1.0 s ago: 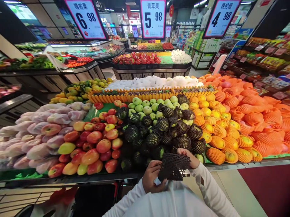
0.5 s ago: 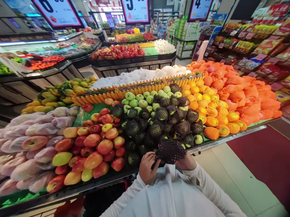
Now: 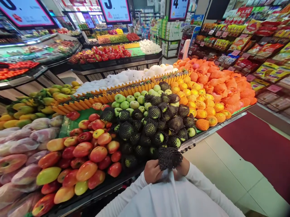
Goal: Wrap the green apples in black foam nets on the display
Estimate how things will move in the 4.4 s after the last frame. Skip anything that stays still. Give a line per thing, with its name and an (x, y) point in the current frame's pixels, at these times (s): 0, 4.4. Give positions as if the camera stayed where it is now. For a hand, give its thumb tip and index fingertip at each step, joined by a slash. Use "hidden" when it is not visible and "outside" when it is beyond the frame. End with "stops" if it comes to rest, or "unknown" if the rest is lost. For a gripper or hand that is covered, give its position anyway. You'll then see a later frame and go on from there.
left hand: (164, 167)/(163, 170) (196, 133)/(191, 128)

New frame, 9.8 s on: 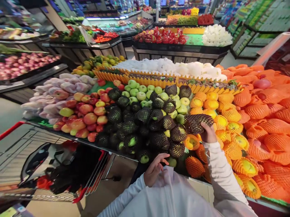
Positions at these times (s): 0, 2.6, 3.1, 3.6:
bunch of black foam nets: (61, 178) (61, 178) (61, 178) (43, 146)

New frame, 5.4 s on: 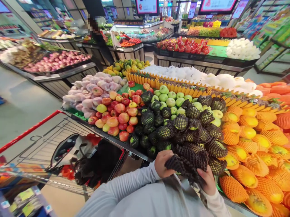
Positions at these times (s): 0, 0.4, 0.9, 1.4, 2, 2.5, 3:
bunch of black foam nets: (182, 163) (147, 121) (139, 114) (135, 119) stops
black foam net: (198, 164) (190, 154) (164, 163) (145, 148) (153, 145) (165, 148) (162, 147)
left hand: (179, 170)/(177, 161) (145, 125)/(143, 121) (141, 123)/(140, 111) (136, 149)/(143, 138) (142, 134)/(142, 137) (153, 154)/(157, 147) (152, 148)/(156, 146)

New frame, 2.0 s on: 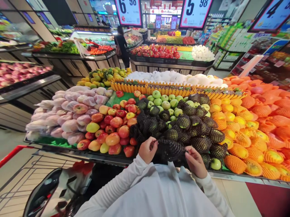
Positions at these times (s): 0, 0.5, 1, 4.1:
black foam net: (171, 149) (184, 148) (181, 148) hidden
left hand: (157, 143)/(157, 145) (178, 158)/(176, 150) (173, 152)/(174, 149) (157, 145)/(159, 142)
right hand: (186, 153)/(184, 152) (198, 150)/(192, 152) (182, 154)/(182, 165) unknown

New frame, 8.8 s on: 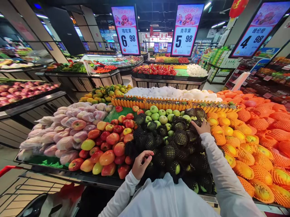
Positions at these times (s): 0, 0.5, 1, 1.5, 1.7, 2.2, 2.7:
black foam net: hidden hidden hidden hidden hidden (139, 147) (163, 165)
left hand: (151, 156)/(153, 154) (147, 152)/(149, 149) (140, 147)/(140, 142) (145, 148)/(145, 147) (142, 149)/(140, 146) (141, 152)/(141, 147) (160, 170)/(160, 168)
right hand: (191, 122)/(203, 118) (199, 127)/(208, 125) (202, 135)/(211, 127) (183, 150)/(184, 141) (177, 153)/(177, 144) (174, 155)/(174, 146) (169, 164)/(168, 150)

